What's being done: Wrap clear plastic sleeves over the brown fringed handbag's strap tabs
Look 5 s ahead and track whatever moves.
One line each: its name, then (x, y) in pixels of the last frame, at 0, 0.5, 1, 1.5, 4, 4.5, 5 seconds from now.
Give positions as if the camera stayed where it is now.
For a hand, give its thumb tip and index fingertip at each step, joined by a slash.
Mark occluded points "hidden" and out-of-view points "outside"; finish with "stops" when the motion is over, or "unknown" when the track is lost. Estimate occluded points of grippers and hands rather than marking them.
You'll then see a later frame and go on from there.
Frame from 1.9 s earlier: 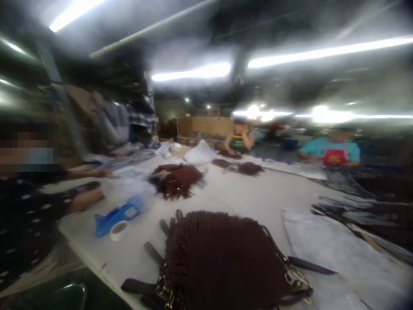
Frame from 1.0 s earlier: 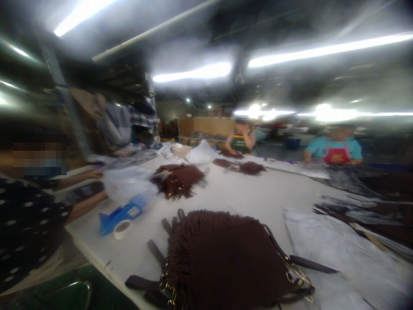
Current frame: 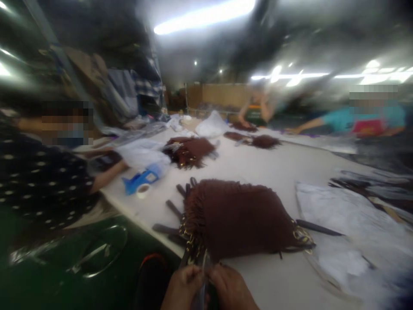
brown fringed handbag: (237, 218) (237, 218) (237, 218) (237, 218) (324, 214) hidden hidden
brown fringed handbag: hidden hidden hidden hidden (233, 210) (242, 209) (236, 212)
clear plastic sleeve: (203, 280) outside outside outside (291, 282) hidden hidden
left hand: (208, 272)/(206, 278) (206, 276)/(206, 292) (207, 279)/(210, 292) (204, 276)/(207, 286) unknown
right hand: (209, 284)/(204, 278) (214, 288)/(212, 270) outside/(224, 299) outside (386, 208)/(372, 221) (325, 217)/(316, 212) (248, 225)/(243, 214)

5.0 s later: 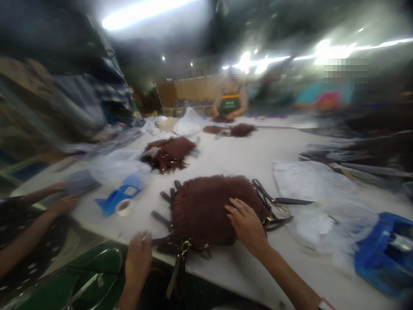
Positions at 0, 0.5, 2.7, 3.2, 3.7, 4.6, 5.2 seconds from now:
right hand: (231, 217)/(226, 207) (225, 227)/(226, 208) outside/(325, 290) (324, 304)/(336, 285) outside/(305, 300) outside (213, 298)/(212, 291)

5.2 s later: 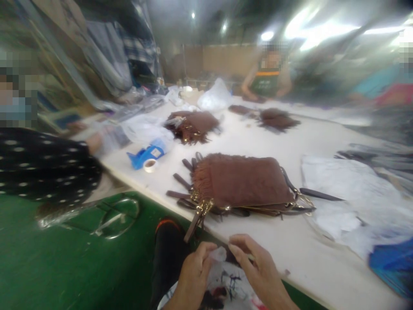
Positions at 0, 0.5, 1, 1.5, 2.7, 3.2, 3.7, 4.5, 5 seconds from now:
clear plastic sleeve: (217, 258) (200, 258) (204, 250) (212, 245) (235, 245) (229, 242) (228, 241) (232, 237) (236, 235)
left hand: (215, 252)/(218, 250) (201, 245)/(202, 247) (202, 242)/(204, 244) (213, 236)/(215, 236) (233, 230)/(231, 232) (230, 229)/(230, 231) (234, 230)/(233, 232) (230, 222)/(230, 224) (228, 223)/(230, 219)
right hand: (236, 246)/(232, 242) (222, 212)/(226, 216) (219, 214)/(220, 219) (220, 216)/(220, 219) (239, 224)/(235, 228) (238, 232)/(234, 229) (239, 233)/(240, 233) (238, 228)/(238, 237) (241, 224)/(240, 232)

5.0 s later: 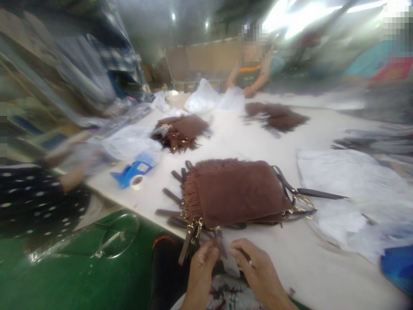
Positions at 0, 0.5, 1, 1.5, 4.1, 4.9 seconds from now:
clear plastic sleeve: (228, 261) (222, 240) (222, 241) (222, 253) hidden (219, 261)
left hand: (218, 246)/(222, 239) (217, 240)/(222, 235) (217, 234)/(221, 228) (218, 229)/(218, 229) unknown
right hand: (232, 247)/(232, 256) (230, 235)/(230, 243) (228, 234)/(228, 242) (226, 238)/(227, 239) outside (258, 248)/(252, 247)

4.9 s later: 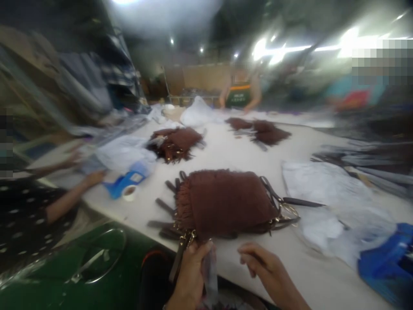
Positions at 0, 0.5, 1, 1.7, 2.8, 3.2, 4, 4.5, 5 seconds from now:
clear plastic sleeve: (210, 271) (206, 272) (209, 274) (212, 273) (220, 271) (216, 273) (217, 269) (219, 272) (220, 271)
left hand: (214, 241)/(211, 241) (213, 245)/(211, 241) (212, 242)/(211, 242) (209, 242)/(209, 250) (210, 243)/(212, 241) (209, 244)/(212, 247) (210, 248)/(214, 247) (213, 249)/(218, 248) (213, 250)/(217, 249)
right hand: (247, 255)/(242, 255) (222, 250)/(210, 250) (218, 245)/(209, 249) (217, 244)/(207, 231) (222, 245)/(216, 240) (215, 261)/(211, 249) (214, 255)/(211, 249) (215, 256)/(215, 249) (217, 256)/(220, 256)

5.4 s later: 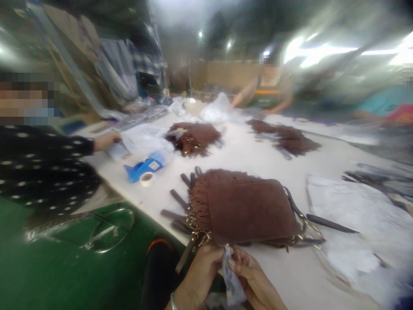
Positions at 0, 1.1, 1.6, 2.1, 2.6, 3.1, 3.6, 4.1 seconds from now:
clear plastic sleeve: (232, 276) (231, 253) stops
clear plastic sleeve: hidden hidden (363, 269) (336, 301) (252, 301) (207, 299) (184, 299) (182, 302)
right hand: (233, 261)/(235, 260) (335, 268)/(332, 270) (367, 283)/(357, 284) (342, 301)/outside (268, 289)/(281, 308) (219, 289)/(227, 300) (193, 285)/(198, 295) (191, 284)/(197, 297)

